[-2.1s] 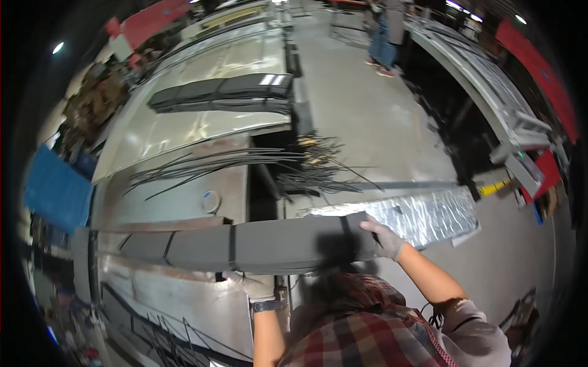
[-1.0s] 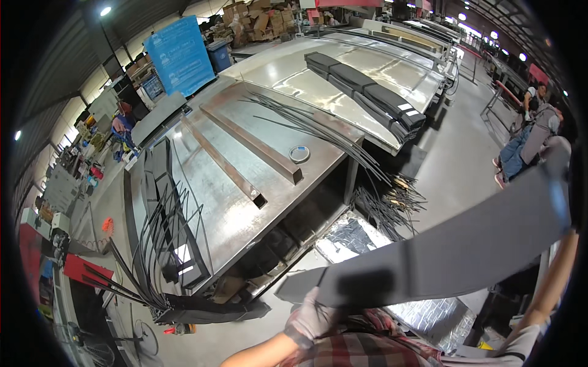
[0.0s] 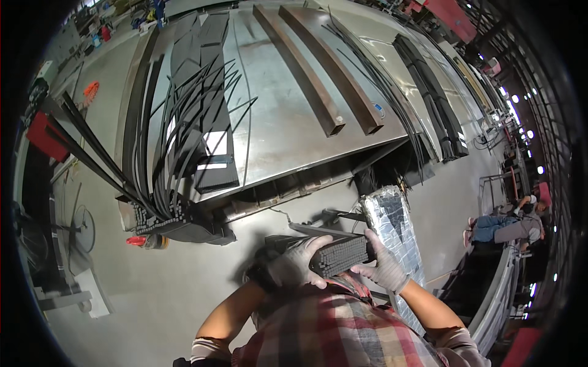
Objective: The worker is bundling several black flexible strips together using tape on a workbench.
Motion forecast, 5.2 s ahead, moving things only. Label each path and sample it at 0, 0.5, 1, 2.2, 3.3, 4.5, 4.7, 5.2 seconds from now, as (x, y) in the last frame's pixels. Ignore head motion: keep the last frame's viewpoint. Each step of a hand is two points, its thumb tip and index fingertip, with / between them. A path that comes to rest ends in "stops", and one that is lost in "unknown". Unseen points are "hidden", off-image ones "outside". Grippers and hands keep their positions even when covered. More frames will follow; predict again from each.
large taped bundle of black strips: (329, 254) (325, 269) (306, 257) (303, 212) (293, 189) (300, 193) (303, 192) (292, 194)
left hand: (324, 279)/(326, 237) (311, 280)/(324, 257) (312, 278)/(298, 257) (298, 225)/(292, 211) (298, 206)/(287, 190) (301, 210)/(291, 197) (300, 207)/(289, 193) (309, 207)/(294, 199)
right hand: (354, 270)/(368, 231) (340, 294)/(354, 249) (315, 265)/(324, 240) (311, 244)/(309, 221) (297, 197)/(304, 185) (293, 155)/(299, 150) (358, 139)/(341, 147) (300, 199)/(300, 194)

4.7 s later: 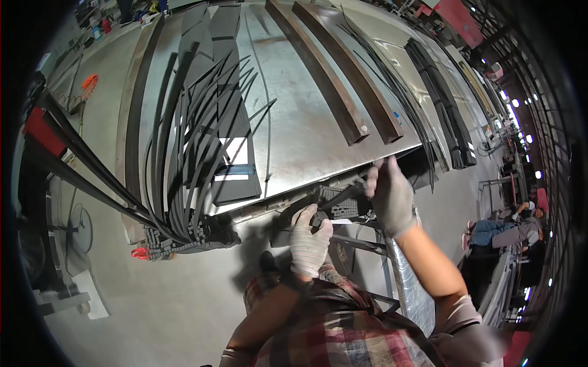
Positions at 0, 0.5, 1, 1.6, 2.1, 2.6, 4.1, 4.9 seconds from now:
large taped bundle of black strips: (329, 206) (318, 208) (321, 207) (330, 201) (324, 199) (320, 200) (318, 196) (318, 202)
left hand: (325, 221)/(313, 206) (334, 221)/(317, 212) (338, 222)/(325, 211) (325, 213)/(311, 210) (321, 213)/(308, 208) (320, 218)/(308, 211) (316, 209)/(302, 205) (320, 216)/(304, 210)
right hand: (393, 158)/(375, 163) (328, 215)/(327, 209) (341, 207)/(346, 202) (336, 224)/(335, 213) (336, 216)/(330, 202) (329, 208)/(336, 205) (332, 216)/(332, 203) (333, 212)/(341, 205)

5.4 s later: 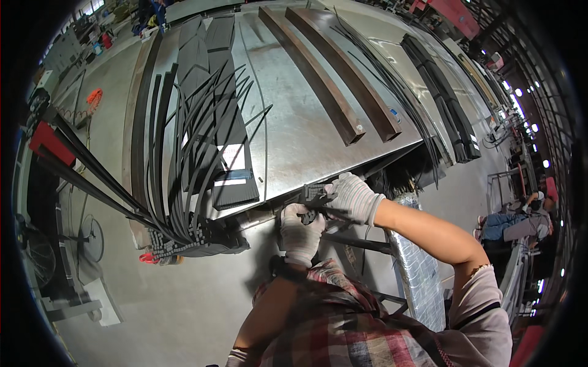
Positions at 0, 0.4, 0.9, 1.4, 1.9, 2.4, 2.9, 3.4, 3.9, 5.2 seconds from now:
large taped bundle of black strips: (314, 202) (323, 202) (315, 200) (317, 201) (320, 198) (321, 211) (322, 264) (326, 263) (337, 244) (321, 212)
left hand: (315, 217)/(301, 209) (318, 215)/(306, 212) (316, 214)/(303, 210) (321, 215)/(307, 209) (323, 213)/(309, 209) (319, 227)/(307, 221) (308, 295)/(299, 288) (308, 292)/(302, 282) (325, 271)/(295, 226) (321, 225)/(316, 192)
right hand: (333, 207)/(336, 200) (363, 140)/(350, 137) (326, 210)/(328, 202) (329, 209)/(333, 205) (333, 198)/(340, 191) (347, 203)/(350, 187) (344, 277)/(342, 254) (342, 282)/(346, 247) (363, 256)/(369, 218) (339, 188)/(341, 187)

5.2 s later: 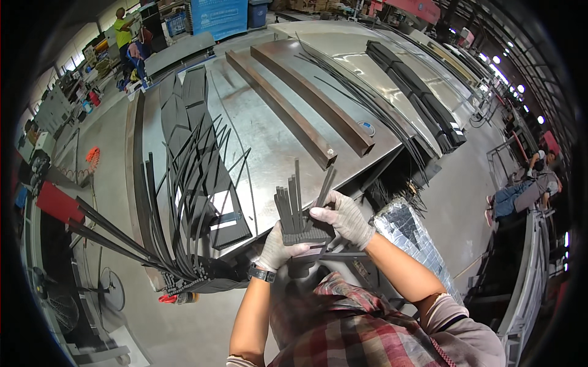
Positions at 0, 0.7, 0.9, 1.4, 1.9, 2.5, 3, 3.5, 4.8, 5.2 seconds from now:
large taped bundle of black strips: (305, 237) (307, 237) (304, 238) (304, 238) (302, 237) (304, 237) (311, 245) (303, 245) (301, 213) (303, 212)
handful of loose black strips: (323, 191) (326, 196) (331, 194) (325, 201) (326, 198) (319, 198) (293, 211) (271, 137) hidden (488, 246)
left hand: (308, 248)/(301, 220) (311, 249)/(305, 216) (309, 249)/(304, 217) (311, 250)/(306, 215) (310, 248)/(304, 216) (309, 248)/(305, 216) (323, 255)/(316, 229) (320, 252)/(313, 227) (303, 229)/(280, 202) (297, 224)/(267, 203)
right hand: (313, 213)/(317, 212) (302, 216)/(306, 215) (307, 212)/(307, 209) (296, 218)/(297, 212) (304, 207)/(301, 208) (298, 213)/(297, 204) (289, 223)/(299, 213) (289, 235)/(279, 186) unknown

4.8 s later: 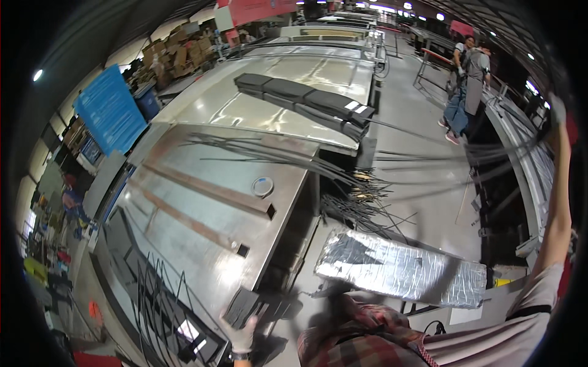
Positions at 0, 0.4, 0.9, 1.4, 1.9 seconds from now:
large taped bundle of black strips: (246, 307) (251, 301) (265, 324) (302, 335) (326, 339)
left hand: (255, 320)/(225, 308) (248, 319)/(218, 313) (276, 339)/(243, 334) (318, 361)/(300, 354) (302, 329)/(299, 325)

